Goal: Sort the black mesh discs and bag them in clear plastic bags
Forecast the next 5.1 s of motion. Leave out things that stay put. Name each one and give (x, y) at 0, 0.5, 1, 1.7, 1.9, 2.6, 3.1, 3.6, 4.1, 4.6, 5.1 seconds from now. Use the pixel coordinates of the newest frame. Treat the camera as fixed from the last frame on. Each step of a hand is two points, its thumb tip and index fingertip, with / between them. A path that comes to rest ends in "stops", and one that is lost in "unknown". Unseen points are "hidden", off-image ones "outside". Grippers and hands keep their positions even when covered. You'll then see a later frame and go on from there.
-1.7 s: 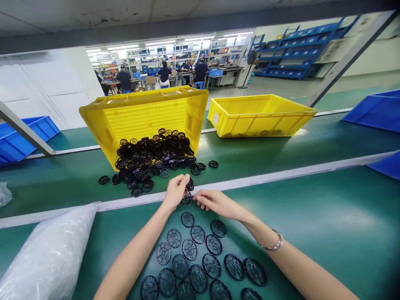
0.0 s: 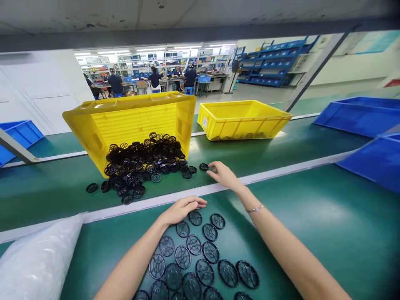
black mesh disc: (204, 167) (201, 193) (217, 237) stops
black mesh disc: (192, 169) (192, 169) (191, 169) (192, 179) (204, 200) (217, 222) stops
black mesh disc: (187, 174) (187, 174) (187, 174) (190, 178) (202, 200) (211, 218) stops
black mesh disc: hidden hidden hidden hidden hidden hidden (184, 165) (191, 190) (203, 190) (216, 200) (228, 210)
black mesh disc: hidden hidden hidden hidden hidden hidden hidden (186, 190) (188, 194) (197, 200) (194, 211)
left hand: (199, 203)/(208, 203) (188, 190)/(194, 194) (186, 188)/(193, 195) (181, 185)/(189, 192) (181, 185)/(188, 191) (206, 220)/(213, 219) (190, 193)/(198, 200) (189, 194)/(190, 190) (188, 192)/(188, 191) (196, 202)/(196, 196) (206, 222)/(215, 213)
right hand: (207, 173)/(205, 168) (203, 200)/(198, 190) (192, 172)/(193, 167) (192, 183)/(189, 176) (205, 205)/(199, 195) (208, 194)/(203, 191) (185, 169)/(184, 163) (191, 196)/(189, 190) (206, 196)/(205, 189) (203, 196)/(199, 193) (221, 198)/(223, 199)

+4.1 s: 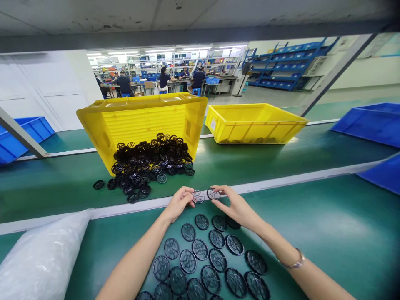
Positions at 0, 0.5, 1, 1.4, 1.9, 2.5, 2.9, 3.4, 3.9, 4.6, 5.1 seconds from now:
black mesh disc: (213, 193) (226, 205) (238, 216) (238, 217) (237, 218) (237, 218) (237, 218) (237, 218) (237, 218) hidden hidden
black mesh disc: (198, 197) (208, 204) (204, 216) (200, 226) stops
black mesh disc: hidden hidden hidden hidden (193, 166) (191, 190) (184, 210) (186, 228) stops
black mesh disc: hidden hidden hidden hidden hidden (208, 205) (206, 203) (202, 205) (204, 213) (202, 216) hidden
black mesh disc: hidden hidden hidden hidden hidden hidden hidden hidden (187, 171) (187, 174) (181, 198)
left hand: (196, 194)/(195, 193) (204, 205)/(204, 200) (214, 227)/(223, 219) (204, 205)/(212, 205) (198, 196)/(204, 200) (190, 189)/(188, 184) (183, 208)/(187, 204) (180, 206)/(187, 208) (183, 208)/(190, 211) (181, 206)/(187, 207) (176, 198)/(182, 195)
right hand: (214, 200)/(213, 192) (211, 200)/(207, 196) (229, 203)/(231, 204) (186, 174)/(183, 170) (194, 168)/(194, 172) (196, 192)/(196, 194) (196, 195)/(195, 195) (197, 196)/(195, 196) (199, 205)/(199, 206) (186, 178)/(186, 172) (182, 205)/(183, 194)

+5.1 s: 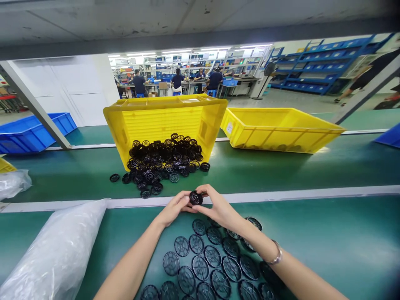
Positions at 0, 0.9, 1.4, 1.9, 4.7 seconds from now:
black mesh disc: (196, 197) (184, 226) (182, 229) (182, 229) hidden
black mesh disc: hidden (174, 177) (173, 176) (186, 205) hidden
left hand: (190, 198)/(195, 195) (185, 215)/(192, 214) (168, 195)/(177, 202) (172, 197)/(177, 202) unknown
right hand: (195, 204)/(197, 194) (203, 217)/(205, 220) (175, 182)/(171, 179) (187, 204)/(184, 200) outside

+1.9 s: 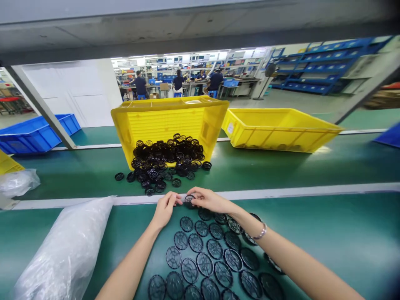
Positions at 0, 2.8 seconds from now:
right hand: (191, 201)/(187, 197) outside

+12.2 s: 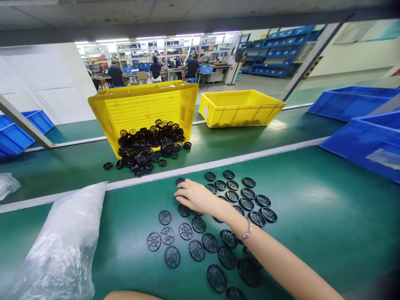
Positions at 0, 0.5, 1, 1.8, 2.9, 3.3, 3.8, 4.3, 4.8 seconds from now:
black mesh disc: (181, 182) (181, 182) (181, 182) (189, 170) (173, 179) (167, 180) stops
black mesh disc: (162, 163) (162, 163) (162, 163) (162, 163) (162, 163) (164, 163) (175, 182) hidden hidden
black mesh disc: (187, 145) (187, 145) (187, 145) (187, 145) (187, 145) (187, 145) (187, 145) (187, 145) (188, 155)
right hand: (176, 199)/(175, 200) (171, 247)/(164, 241) (182, 242)/(173, 247) (189, 174)/(186, 173) (179, 190)/(178, 186) (164, 165)/(162, 163) (174, 179)/(172, 180) (188, 148)/(186, 145) (189, 152)/(189, 153)

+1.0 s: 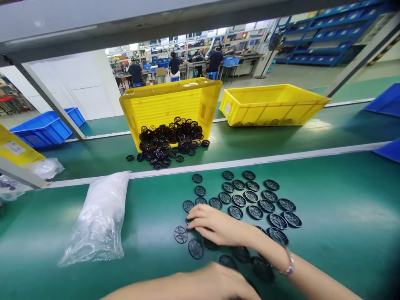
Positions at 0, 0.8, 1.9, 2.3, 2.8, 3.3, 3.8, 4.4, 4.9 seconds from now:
black mesh disc: (197, 178) (208, 166) (192, 172) (187, 172) stops
black mesh disc: (179, 158) (179, 158) (179, 158) (182, 159) (192, 177) hidden hidden hidden hidden
black mesh disc: (205, 143) (205, 143) (205, 143) (205, 143) (205, 143) (205, 142) (206, 152) (200, 179) (200, 179)
black mesh disc: hidden hidden hidden hidden hidden hidden (203, 145) (203, 145) (207, 155)
left hand: outside (195, 168)/(203, 171) (178, 162)/(186, 165) (173, 162)/(180, 164) (173, 162)/(181, 164) (175, 161)/(183, 165) (176, 161)/(184, 165) stops
right hand: (198, 228)/(189, 231) (207, 171)/(204, 169) (196, 184)/(195, 180) (181, 160)/(180, 158) (191, 174)/(190, 174) (206, 145)/(205, 143) (208, 149)/(207, 150) (204, 155)/(202, 153) (207, 153)/(204, 154)

